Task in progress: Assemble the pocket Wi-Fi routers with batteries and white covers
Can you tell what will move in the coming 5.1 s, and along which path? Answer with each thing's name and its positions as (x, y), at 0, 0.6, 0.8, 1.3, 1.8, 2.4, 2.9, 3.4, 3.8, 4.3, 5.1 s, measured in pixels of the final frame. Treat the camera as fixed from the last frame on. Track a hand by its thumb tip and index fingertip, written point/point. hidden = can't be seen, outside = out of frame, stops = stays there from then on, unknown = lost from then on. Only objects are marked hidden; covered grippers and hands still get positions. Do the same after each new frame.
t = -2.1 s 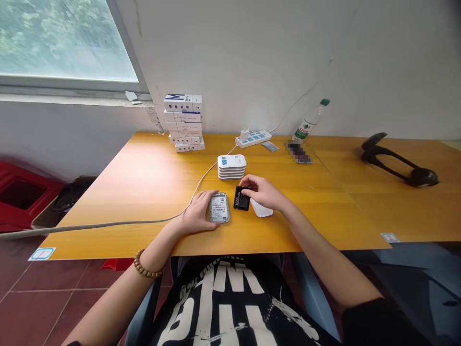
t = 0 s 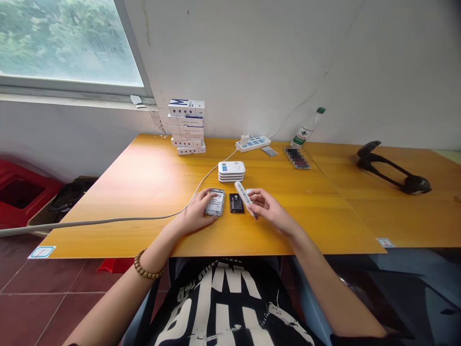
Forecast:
white pocket Wi-Fi router: (244, 196) (237, 227) (234, 232) (233, 231) (233, 232) (230, 242) (234, 243) (237, 241) (237, 242) (217, 208) (214, 200)
white router cover: hidden hidden hidden (239, 225) (245, 220) (258, 195) stops
black battery: hidden hidden hidden hidden hidden (232, 238) (235, 240) (236, 238) (241, 238) (245, 194) (236, 201)
left hand: (214, 216)/(218, 196) (243, 250)/(238, 209) (239, 256)/(235, 209) (239, 254)/(233, 210) (236, 255)/(232, 211) (229, 268)/(236, 223) (234, 268)/(241, 226) (237, 267)/(238, 218) (236, 265)/(239, 217) (219, 228)/(215, 190) (214, 217)/(220, 187)
right hand: (247, 204)/(249, 198) (236, 238)/(237, 227) (239, 253)/(233, 223) (238, 255)/(228, 210) (252, 236)/(243, 222) (266, 201)/(262, 198) (267, 205)/(260, 197) (240, 229)/(236, 227) (238, 234)/(245, 230) (244, 190)/(245, 185) (238, 213)/(229, 194)

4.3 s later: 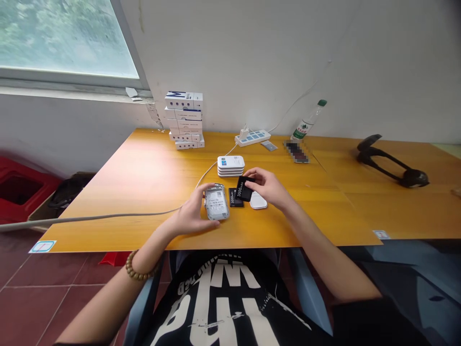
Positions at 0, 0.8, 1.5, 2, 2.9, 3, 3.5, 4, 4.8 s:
white pocket Wi-Fi router: (217, 203) (213, 195) (214, 197) (212, 194) stops
black battery: (244, 188) (236, 195) (235, 195) stops
white pocket Wi-Fi router: (230, 161) (230, 161) (230, 161) (230, 162) (231, 214) (233, 217) (230, 226) (237, 220) (237, 232)
left hand: (219, 223)/(215, 185) (213, 212)/(220, 182) (216, 215)/(222, 185) (213, 211)/(218, 182) (238, 232)/(233, 200) (238, 232)/(235, 210) (235, 229)/(231, 219) (239, 241)/(233, 211) (242, 251)/(237, 211)
right hand: (244, 185)/(244, 180) (237, 208)/(228, 189) (238, 208)/(226, 188) (238, 175)/(231, 158) (238, 232)/(232, 211) (239, 234)/(231, 212) (231, 231)/(230, 214) (243, 230)/(238, 223) (241, 208)/(233, 181)

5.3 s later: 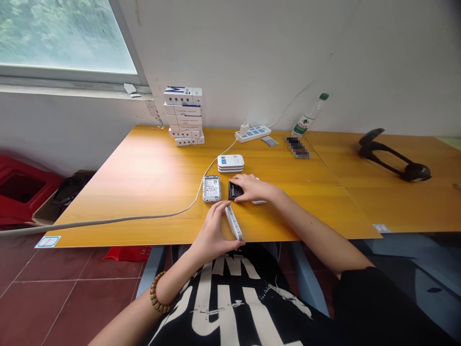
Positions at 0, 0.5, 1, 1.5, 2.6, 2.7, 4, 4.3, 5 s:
white pocket Wi-Fi router: (233, 222) (231, 219) (232, 219) (233, 220) (234, 223) (232, 223) (235, 228) (236, 230) (224, 209)
white router cover: hidden hidden hidden hidden (239, 222) (243, 216) (257, 192) stops
black battery: hidden hidden hidden hidden hidden hidden (235, 226) (236, 228) (245, 183)
left hand: (241, 240)/(232, 203) (241, 237)/(227, 200) (241, 237)/(227, 201) (241, 236)/(229, 201) (237, 238)/(234, 203) (238, 238)/(233, 204) (235, 247)/(236, 205) (237, 248)/(238, 206) (224, 227)/(221, 190)
right hand: (235, 201)/(228, 186) (233, 201)/(227, 185) (235, 202)/(227, 185) (241, 213)/(229, 192) (247, 233)/(230, 204) (253, 228)/(237, 206) (240, 211)/(236, 213) (236, 213)/(235, 216) (246, 180)/(244, 176)

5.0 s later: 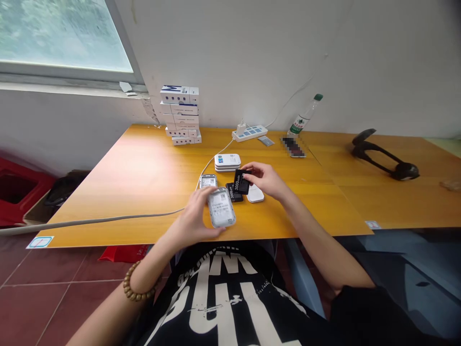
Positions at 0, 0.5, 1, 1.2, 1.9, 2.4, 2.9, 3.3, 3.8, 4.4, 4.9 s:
white pocket Wi-Fi router: (221, 208) (207, 184) stops
black battery: (242, 182) (235, 190) stops
white pocket Wi-Fi router: (228, 160) (228, 160) (228, 160) (228, 160) (230, 167) (229, 214) (229, 218) (228, 220) (221, 222) (217, 227) (226, 223)
white router cover: hidden hidden hidden hidden hidden hidden (233, 218) (233, 219) (235, 223) (253, 208) (252, 187)
left hand: (221, 225)/(218, 188) (207, 198)/(206, 169) (207, 201)/(211, 172) (208, 201)/(211, 173) (221, 208)/(210, 167) (238, 232)/(230, 192) (234, 234)/(233, 202) (232, 235)/(233, 204) (226, 241)/(224, 208) (218, 246)/(221, 209) (226, 243)/(228, 208)
right hand: (243, 179)/(240, 175) (234, 198)/(229, 182) (236, 203)/(226, 184) (233, 185)/(228, 170) (229, 175)/(230, 165) (237, 228)/(225, 202) (236, 234)/(221, 206) (237, 234)/(223, 205) (245, 228)/(237, 216) (256, 225)/(246, 200) (256, 202)/(245, 181)

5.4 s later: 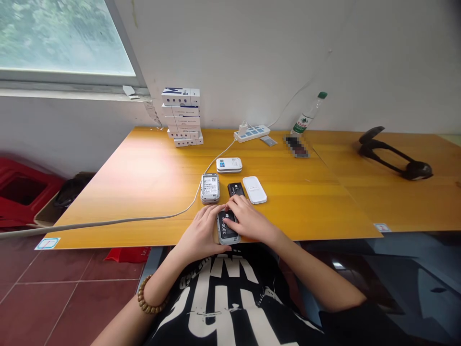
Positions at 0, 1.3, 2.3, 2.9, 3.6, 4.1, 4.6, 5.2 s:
white pocket Wi-Fi router: (228, 227) (207, 181) stops
black battery: (228, 225) (238, 186) (236, 190) stops
white pocket Wi-Fi router: (229, 163) (229, 163) (229, 163) (233, 163) (227, 223) (227, 223) (226, 224) (220, 229)
white router cover: hidden hidden hidden hidden hidden (228, 224) (233, 221) (239, 231)
left hand: (229, 247)/(227, 206) (208, 198)/(205, 165) (209, 203)/(207, 167) (220, 225)/(221, 206) (230, 241)/(231, 206) (231, 242)/(231, 205) (232, 241)/(231, 205) (214, 246)/(222, 206)
right hand: (223, 220)/(223, 214) (238, 181)/(235, 179) (237, 190)/(231, 174) (236, 174)/(236, 162) (236, 240)/(222, 228) (236, 240)/(222, 214) (241, 236)/(230, 206) (241, 252)/(226, 216)

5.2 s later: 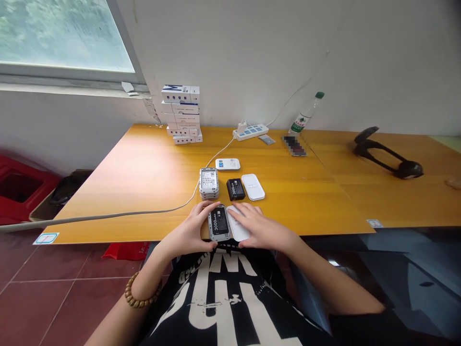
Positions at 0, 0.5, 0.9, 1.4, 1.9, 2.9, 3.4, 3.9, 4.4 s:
white pocket Wi-Fi router: (220, 223) (226, 222) (227, 221) (232, 223) (236, 230) (207, 176) stops
white router cover: (238, 224) (252, 185) stops
black battery: (220, 221) (226, 220) (227, 220) (233, 221) (236, 226) (236, 186) stops
left hand: (213, 241)/(221, 202) (219, 241)/(228, 205) (224, 243)/(227, 201) (231, 244)/(230, 198) (233, 250)/(234, 203) (207, 194)/(202, 158) (207, 189)/(206, 160) (207, 193)/(206, 160) (204, 194)/(192, 155)
right hand: (240, 246)/(225, 212) (258, 202)/(246, 176) (255, 202)/(243, 177) (235, 212)/(233, 205) (230, 227)/(237, 215) (238, 178)/(235, 177) (240, 198)/(228, 181) (234, 175)/(229, 164) (235, 169)/(233, 159)

